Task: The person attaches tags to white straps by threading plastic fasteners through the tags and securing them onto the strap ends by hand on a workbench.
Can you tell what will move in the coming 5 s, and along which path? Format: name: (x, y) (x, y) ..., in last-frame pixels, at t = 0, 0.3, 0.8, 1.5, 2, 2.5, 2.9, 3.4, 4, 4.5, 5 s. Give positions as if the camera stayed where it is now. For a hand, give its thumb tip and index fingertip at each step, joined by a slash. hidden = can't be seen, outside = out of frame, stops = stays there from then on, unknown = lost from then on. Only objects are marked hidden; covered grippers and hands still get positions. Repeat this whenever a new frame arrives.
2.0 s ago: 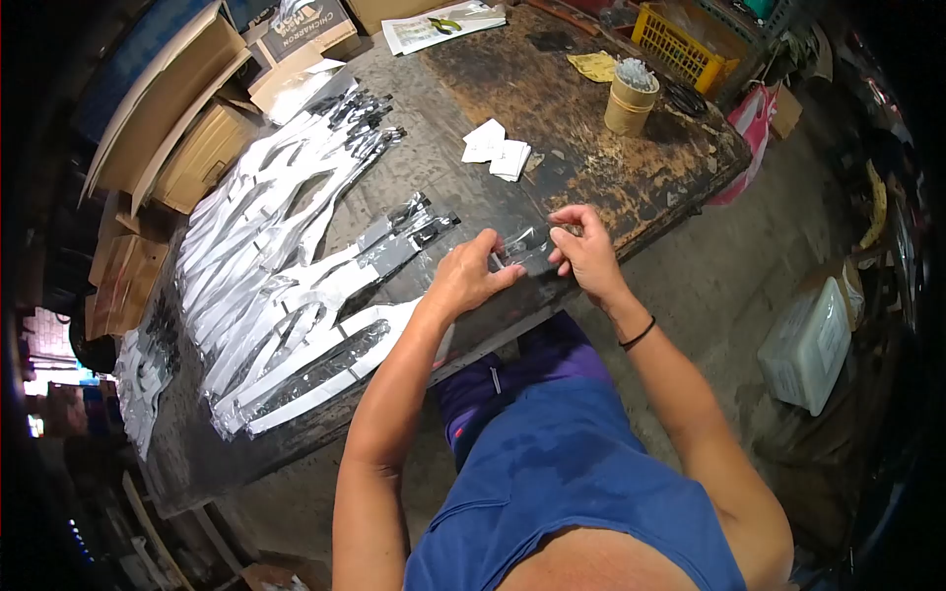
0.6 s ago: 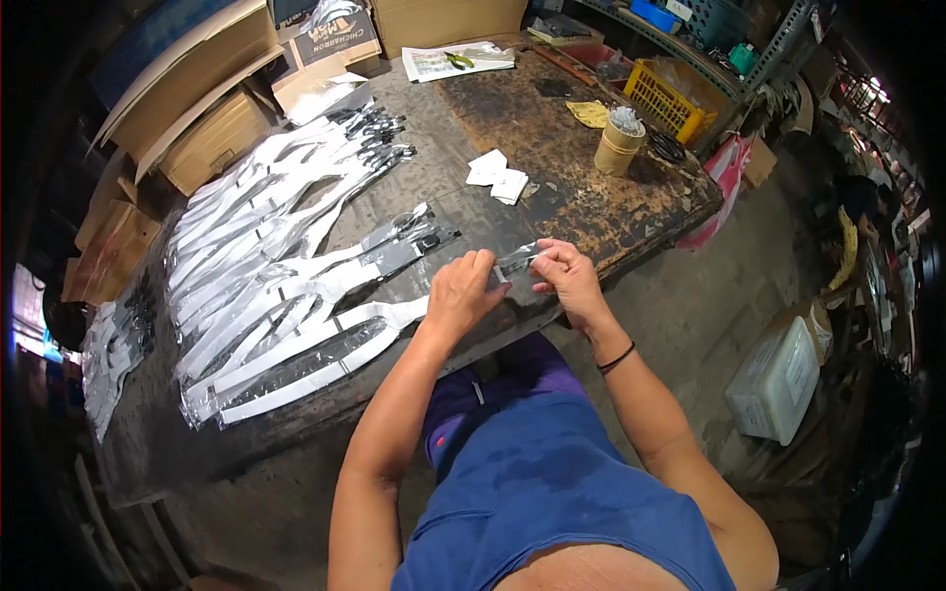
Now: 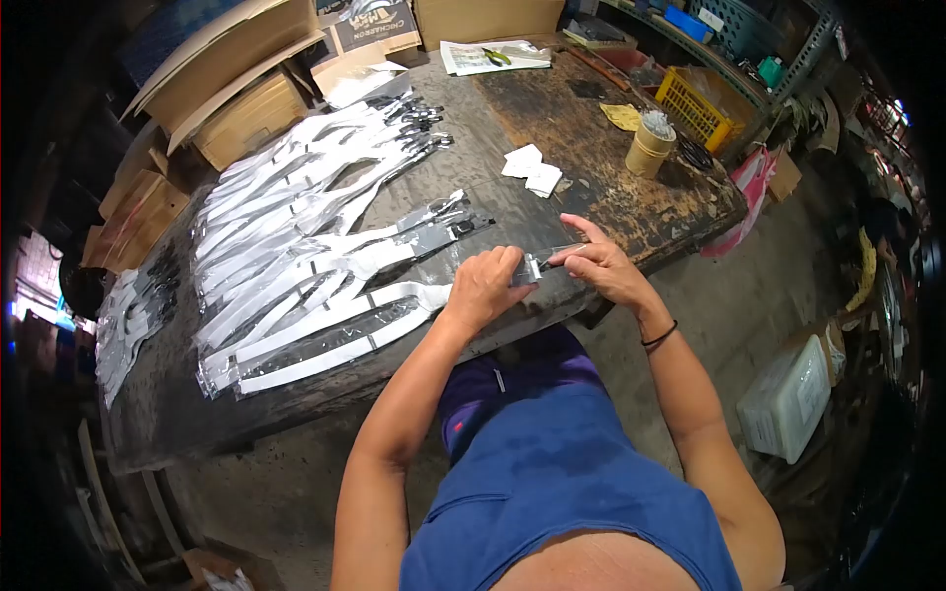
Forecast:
white Y-shaped strap in clear plastic sleeve: (399, 304) (418, 305) (504, 288) (319, 247) (332, 249) stops
left hand: (527, 286)/(516, 258) (472, 300)/(470, 263) (397, 364)/(390, 299) (175, 352)/(170, 315) (395, 336)/(378, 311) (380, 275)/(377, 265) (370, 278)/(367, 276) (433, 321)/(425, 296) (546, 405)/(531, 395) (535, 415)/(532, 402) (391, 265)/(387, 263)
right hand: (567, 260)/(559, 262) (610, 219)/(595, 232) (705, 176)/(695, 184) (479, 156)/(474, 168) (544, 252)/(545, 248) (581, 400)/(588, 397) (592, 419)/(601, 411) (666, 402)/(663, 390) (678, 408)/(649, 397) (691, 371)/(690, 367) (648, 328)/(665, 309)

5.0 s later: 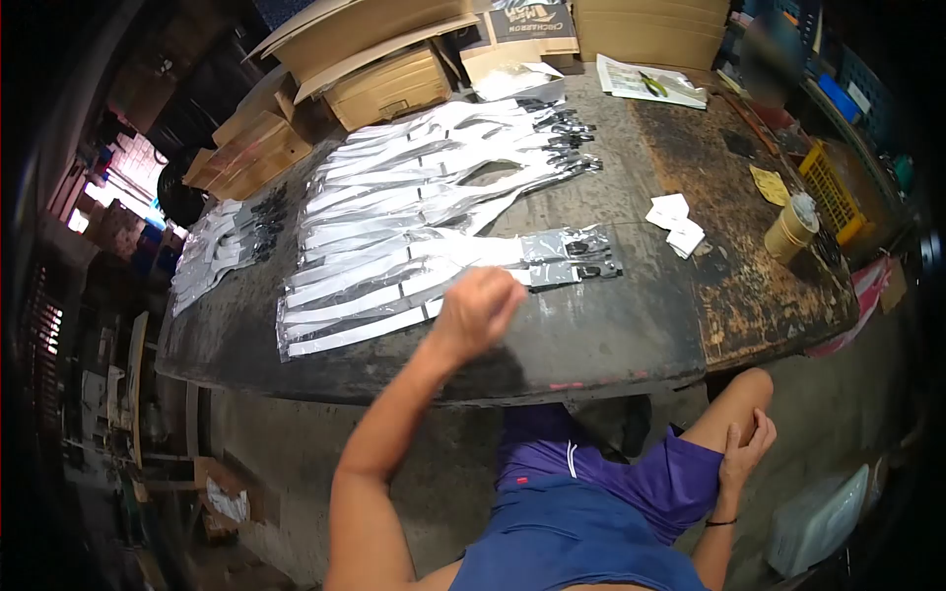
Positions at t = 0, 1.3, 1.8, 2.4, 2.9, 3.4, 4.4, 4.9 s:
white Y-shaped strap in clear plastic sleeve: hidden hidden hidden (591, 494) (641, 480) (747, 431) (737, 484) (759, 450)
left hand: (516, 294)/(513, 290) (375, 39)/(350, 25) unknown

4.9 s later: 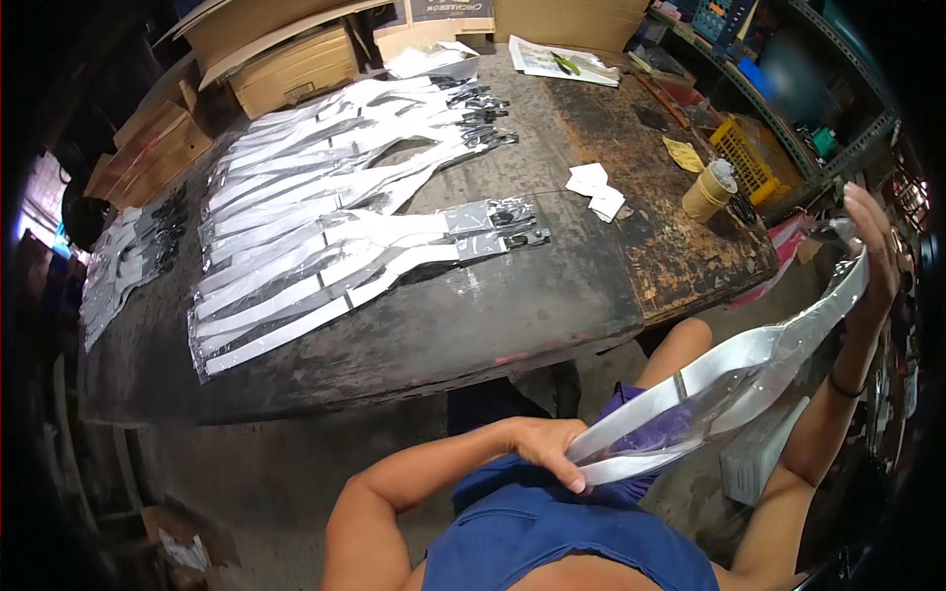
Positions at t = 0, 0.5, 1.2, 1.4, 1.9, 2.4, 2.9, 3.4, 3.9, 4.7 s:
white Y-shaped strap in clear plastic sleeve: (739, 377) (530, 313) (416, 294) stops
small grey and white card tag: hidden hidden hidden (602, 173) (593, 169) (623, 158) (653, 297) (628, 319) (616, 320) (573, 338)
thin clear plastic fastener: hidden hidden hidden hidden hidden hidden hidden hidden (776, 158) (640, 384)
left hand: (579, 493)/(608, 476) (350, 388)/(354, 371) (571, 306)/(578, 266) (588, 321)/(592, 278) (584, 309)/(581, 272) (588, 309)/(582, 269) (616, 311)/(639, 273) (615, 329)/(622, 311) (615, 318)/(616, 303) (584, 344)/(575, 328)
right hand: (856, 236)/(851, 196) (679, 274)/(666, 257) (673, 288)/(677, 269) (677, 258)/(675, 245) (594, 173)/(607, 153) (628, 167)/(624, 159) (647, 299)/(640, 283) (719, 159)/(721, 156) (780, 166)/(778, 154) (646, 379)/(647, 375)

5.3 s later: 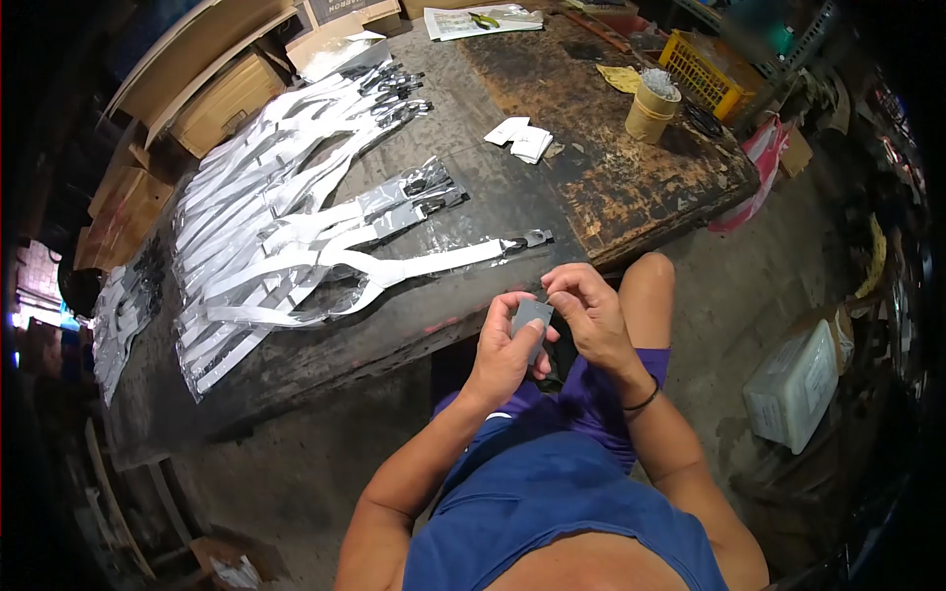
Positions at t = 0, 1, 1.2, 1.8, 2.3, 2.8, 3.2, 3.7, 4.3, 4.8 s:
white Y-shaped strap in clear plastic sleeve: (344, 278) (344, 278) (344, 278) (344, 278) (344, 278) (337, 285) (340, 290) (351, 321) (334, 286) (360, 269)
small grey and white card tag: (531, 322) (548, 364) (544, 344) hidden hidden hidden hidden hidden hidden hidden
thin clear plastic fastener: (544, 293) (548, 345) (549, 337) (552, 310) (505, 305) (381, 301) (388, 327) (398, 359) hidden hidden
left hand: (538, 320)/(531, 301) (565, 379)/(575, 335) (572, 349)/(577, 334) (534, 351)/(549, 343) (508, 345)/(513, 326) (379, 290)/(359, 247) (381, 292)/(367, 256) (381, 333)/(380, 329) (365, 254)/(360, 232) (522, 252)/(514, 235)
right hand: (555, 294)/(552, 290) (575, 368)/(543, 329) (580, 362)/(545, 318) (569, 234)/(561, 217) (550, 237)/(544, 224) (550, 242)/(546, 227) (552, 242)/(548, 228) (568, 269)/(565, 260) (563, 255)/(561, 246) (581, 232)/(576, 225)

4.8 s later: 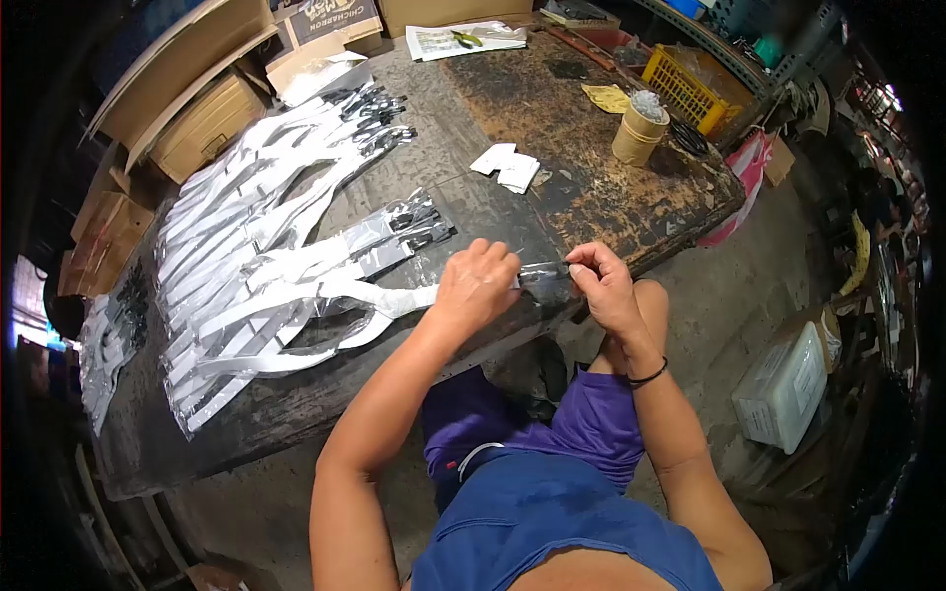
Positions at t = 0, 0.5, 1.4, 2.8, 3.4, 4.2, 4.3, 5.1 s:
small grey and white card tag: hidden hidden (495, 299) hidden (536, 290) (531, 303) stops
thin clear plastic fastener: hidden (496, 309) hidden hidden (552, 278) (528, 274) stops
left hand: (513, 289)/(505, 272) (479, 304)/(469, 287) (482, 293)/(483, 274) (527, 275)/(514, 253) (530, 284)/(514, 268) (503, 294)/(498, 262) (506, 287)/(501, 267) (519, 278)/(521, 270)
right hand: (572, 267)/(567, 260) (582, 255)/(576, 247) (510, 274)/(515, 256) (510, 274)/(508, 273) (572, 287)/(574, 281) (564, 255)/(558, 254) (559, 256)/(553, 255) (540, 279)/(540, 249)

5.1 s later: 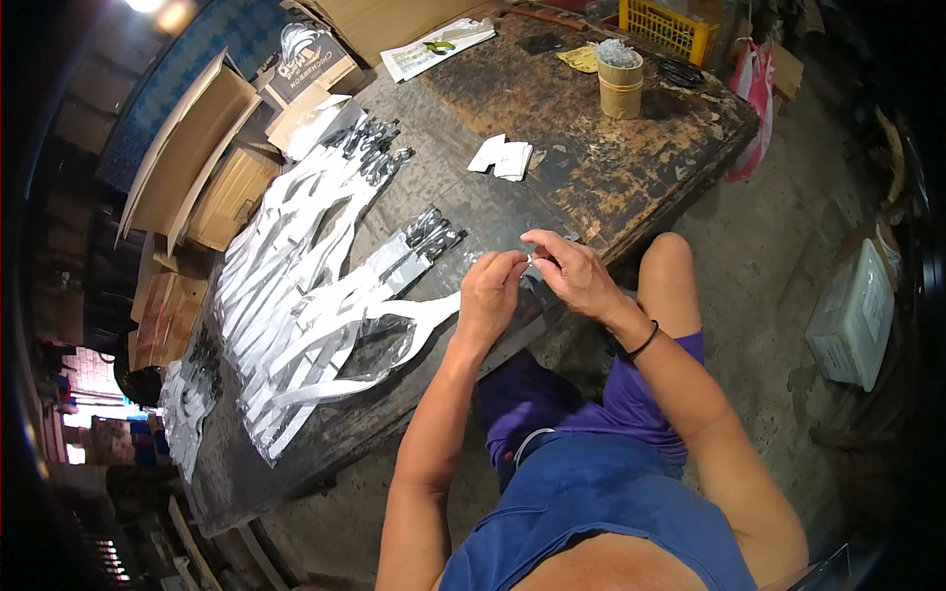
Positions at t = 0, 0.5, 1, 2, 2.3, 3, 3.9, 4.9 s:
small grey and white card tag: (544, 288) (541, 293) (537, 282) (537, 282) (537, 282) (537, 282) (537, 282) (561, 236)
left hand: (522, 265)/(522, 256) (531, 274)/(526, 269) outside outside outside outside (525, 313)/(505, 316) (511, 260)/(499, 245)
right hand: (540, 261)/(530, 233) (544, 263)/(534, 243) (618, 196)/(616, 185) (648, 211)/(645, 203) (650, 212)/(648, 201) (651, 212)/(646, 203) (648, 213)/(644, 204) (569, 247)/(564, 231)

